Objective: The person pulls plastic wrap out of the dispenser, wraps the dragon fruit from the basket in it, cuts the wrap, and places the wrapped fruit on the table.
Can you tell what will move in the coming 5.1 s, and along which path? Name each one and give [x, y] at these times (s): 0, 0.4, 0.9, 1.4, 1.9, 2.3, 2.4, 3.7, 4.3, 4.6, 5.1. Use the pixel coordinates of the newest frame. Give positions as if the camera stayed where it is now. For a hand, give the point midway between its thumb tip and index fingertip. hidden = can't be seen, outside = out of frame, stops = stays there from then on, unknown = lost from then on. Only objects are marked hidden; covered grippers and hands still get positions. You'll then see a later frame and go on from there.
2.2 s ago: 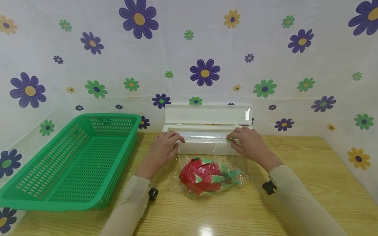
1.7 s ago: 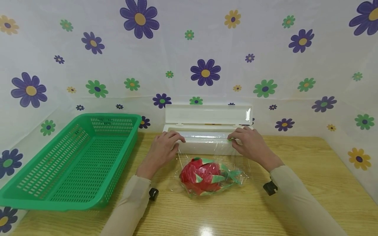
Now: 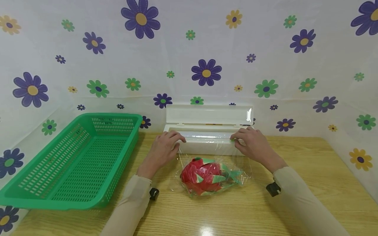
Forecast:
small green slide cutter: [233, 140] [233, 140] [234, 140] [234, 140] [235, 140] [236, 140] [236, 140] [238, 140] [240, 140] stops

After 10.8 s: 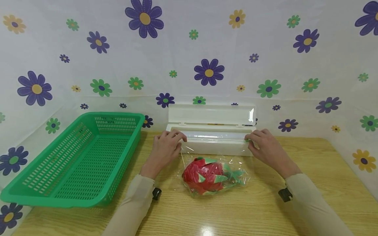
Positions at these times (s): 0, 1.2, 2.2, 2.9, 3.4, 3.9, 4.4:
small green slide cutter: [247, 140] [248, 139] [249, 140] [250, 140] [251, 140] [252, 140] [255, 140]

